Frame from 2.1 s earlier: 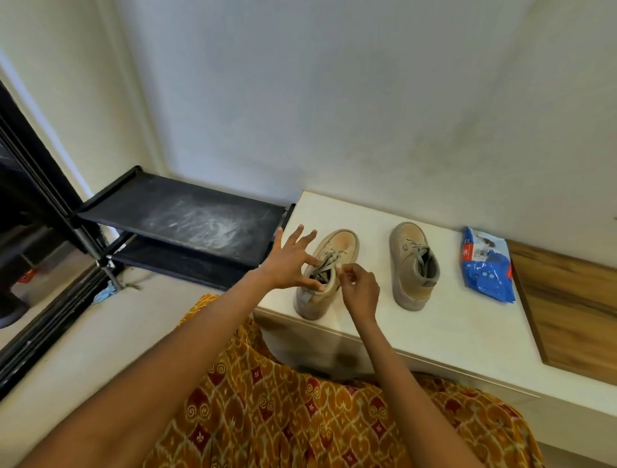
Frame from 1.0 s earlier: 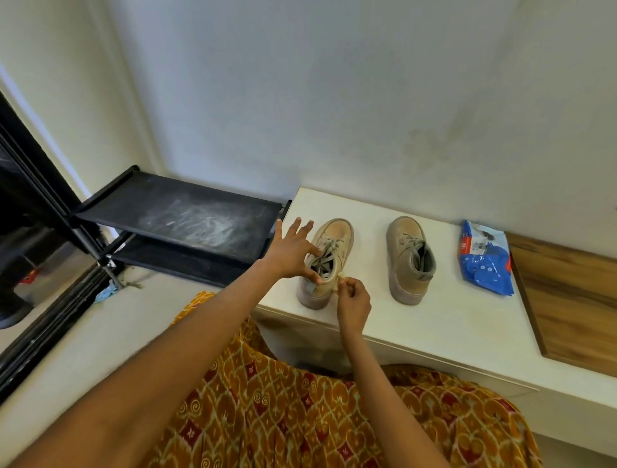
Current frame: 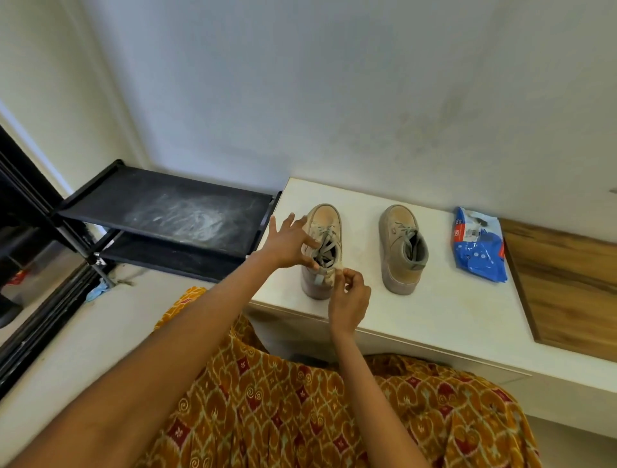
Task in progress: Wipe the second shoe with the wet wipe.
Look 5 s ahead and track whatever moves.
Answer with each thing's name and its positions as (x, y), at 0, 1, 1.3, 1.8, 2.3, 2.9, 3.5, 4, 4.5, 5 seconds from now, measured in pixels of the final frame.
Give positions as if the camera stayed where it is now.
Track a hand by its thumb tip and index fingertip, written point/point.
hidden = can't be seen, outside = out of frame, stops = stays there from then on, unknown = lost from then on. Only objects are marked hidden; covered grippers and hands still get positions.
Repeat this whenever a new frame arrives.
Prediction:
beige lace-up sneaker: (323, 251) (329, 249) (328, 246) (332, 247) (334, 248) (325, 245) (337, 241) (332, 234) (345, 239) (352, 237)
crumpled wet wipe: (333, 276) (339, 281) (342, 280) (362, 266) (358, 268) (359, 272) (354, 205) (342, 192) (355, 200) (371, 200)
left hand: (319, 266)/(318, 242) (333, 276)/(327, 236) (329, 285)/(323, 267) (349, 249)/(340, 245) (347, 265)/(346, 267) (358, 253)/(348, 253) (334, 197)/(338, 206) (321, 194)/(322, 198) (341, 206)/(339, 209) (344, 206)/(343, 212)
right hand: (342, 273)/(344, 271) (350, 280)/(351, 282) (350, 280)/(351, 280) (368, 271)/(365, 269) (366, 269)/(364, 270) (368, 271)/(367, 269) (370, 211)/(365, 217) (358, 207)/(354, 205) (362, 207)/(361, 205) (379, 203)/(379, 205)

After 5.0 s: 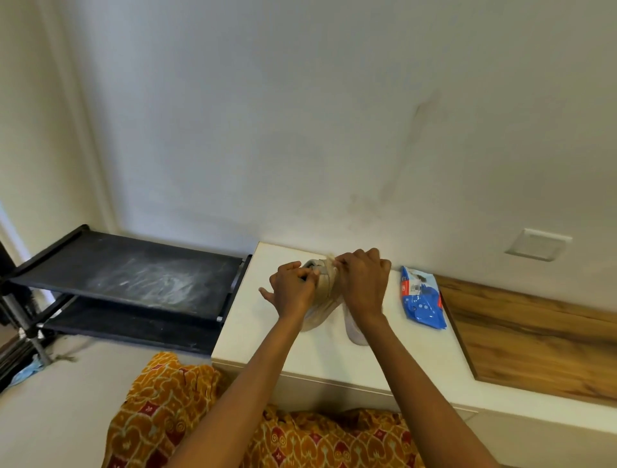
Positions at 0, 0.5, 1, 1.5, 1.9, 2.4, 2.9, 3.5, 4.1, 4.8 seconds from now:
beige lace-up sneaker: (321, 293) (318, 292) (308, 287) (319, 282) (316, 281) (304, 281) (293, 273) (284, 315) (285, 314) (293, 324)
crumpled wet wipe: (335, 262) (323, 262) (320, 253) (340, 259) (333, 247) (307, 240) (296, 251) (288, 267) (292, 271) (313, 290)
left hand: (314, 268)/(312, 272) (312, 265)/(310, 269) (303, 260)/(305, 265) (313, 260)/(311, 265) (307, 258)/(304, 262) (295, 267)/(295, 270) (291, 265)/(289, 267) (279, 271)/(279, 271) (282, 271)/(284, 272) (295, 273)/(291, 278)
right hand: (341, 265)/(341, 266) (334, 265)/(332, 267) (332, 256)/(328, 255) (348, 258)/(346, 258) (341, 253)/(338, 252) (317, 241)/(311, 239) (301, 247)/(298, 246) (296, 269)/(293, 267) (298, 272)/(294, 271) (317, 293)/(313, 290)

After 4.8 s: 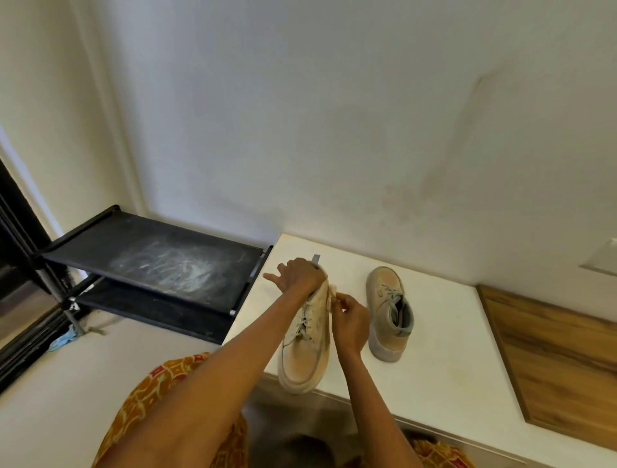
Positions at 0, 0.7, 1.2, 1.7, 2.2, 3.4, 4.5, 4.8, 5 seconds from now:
beige lace-up sneaker: (307, 330) (294, 354) (294, 355) (293, 353) (293, 352) (295, 349) (307, 325) (308, 321) (317, 303)
crumpled wet wipe: (333, 293) (325, 310) (322, 316) (322, 327) (318, 333) (324, 326) (327, 327) (335, 366) (365, 360)
left hand: (314, 273)/(309, 278) (319, 298)/(315, 300) (322, 299)/(318, 301) (323, 303)/(315, 301) (313, 310)/(310, 306) (302, 321)/(310, 307) (298, 285)/(292, 280) (295, 283)/(287, 276) (296, 283)/(285, 287)
right hand: (337, 297)/(333, 293) (328, 314)/(325, 311) (326, 318)/(325, 313) (325, 327)/(324, 322) (321, 337)/(321, 332) (328, 325)/(324, 321) (332, 331)/(327, 329) (336, 368)/(334, 366) (370, 360)/(366, 359)

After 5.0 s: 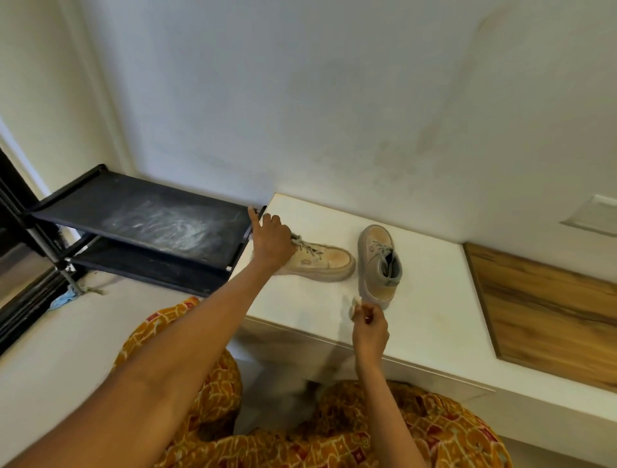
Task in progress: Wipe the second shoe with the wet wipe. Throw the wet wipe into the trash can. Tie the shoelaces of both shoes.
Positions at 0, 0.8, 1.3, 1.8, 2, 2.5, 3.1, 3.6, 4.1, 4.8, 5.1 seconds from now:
beige lace-up sneaker: (310, 260) (303, 261) (305, 260) (307, 275) stops
crumpled wet wipe: (356, 308) (313, 263) (297, 290) (398, 313) (472, 344) outside outside outside hidden hidden hidden
left hand: (291, 238)/(280, 242) (294, 265)/(294, 265) (301, 271)/(298, 269) (363, 287)/(358, 279) (462, 316)/(471, 332) outside outside outside outside (463, 341)/(469, 339) (393, 269)/(384, 252)
right hand: (360, 308)/(357, 307) (322, 268)/(318, 265) (292, 291)/(285, 288) (406, 315)/(401, 303) (480, 345)/(469, 326) outside outside outside outside (463, 355)/(457, 342) (404, 272)/(406, 262)

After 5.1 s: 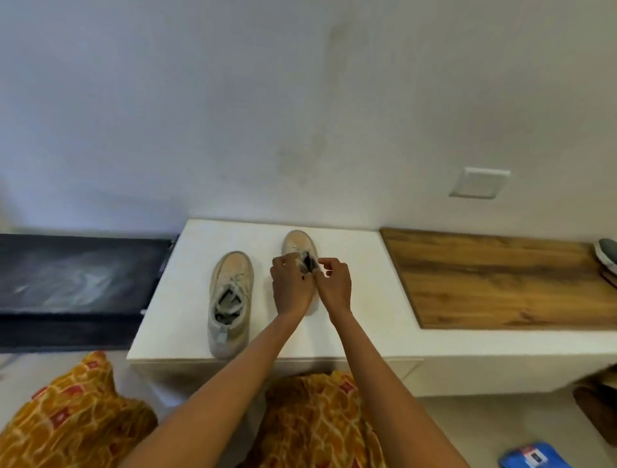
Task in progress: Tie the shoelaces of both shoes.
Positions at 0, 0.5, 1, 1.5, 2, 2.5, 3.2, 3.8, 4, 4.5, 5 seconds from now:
beige lace-up sneaker: (302, 265) (299, 292) (300, 324) (296, 322) (298, 322) (299, 321) (298, 325) (299, 329) stops
left hand: (306, 271)/(296, 256) (303, 295)/(291, 277) (294, 292)/(299, 294) (274, 264)/(280, 271) (290, 307)/(291, 306) (289, 303)/(285, 300) (281, 312)/(283, 317) (299, 274)/(290, 286) (268, 304)/(267, 298) (297, 294)/(299, 301) (297, 266)/(309, 286)
right hand: (317, 271)/(319, 261) (307, 291)/(312, 278) (309, 310)/(308, 299) (304, 304)/(311, 312) (337, 274)/(341, 275) (341, 304)/(339, 302) (319, 289)/(306, 304) (302, 294)/(303, 312) (305, 287)/(306, 303) (313, 302)/(307, 300) (306, 292)/(297, 287)

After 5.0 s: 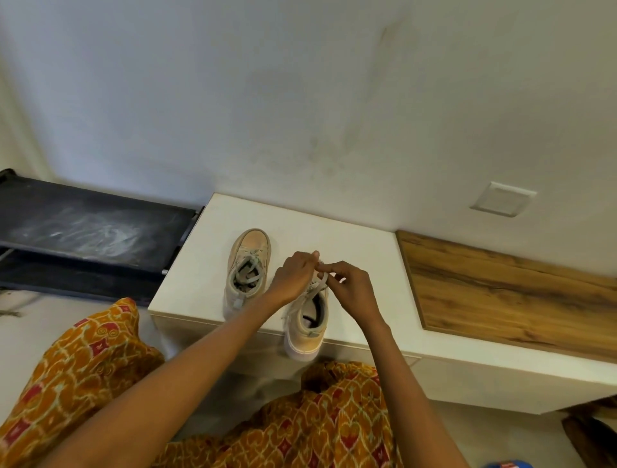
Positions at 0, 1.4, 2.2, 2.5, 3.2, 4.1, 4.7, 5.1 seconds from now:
left hand: (318, 249)/(325, 270) (319, 292)/(313, 289) (313, 283)/(315, 289) (312, 292)/(317, 289) (318, 295)/(319, 293) (321, 289)/(316, 291) (315, 290)/(313, 293) (317, 292)/(317, 291)
right hand: (323, 274)/(315, 268) (320, 294)/(324, 299) (360, 252)/(361, 273) (327, 288)/(327, 298) (343, 268)/(336, 267) (333, 295)/(327, 291) (324, 290)/(324, 292) (335, 279)/(331, 282)

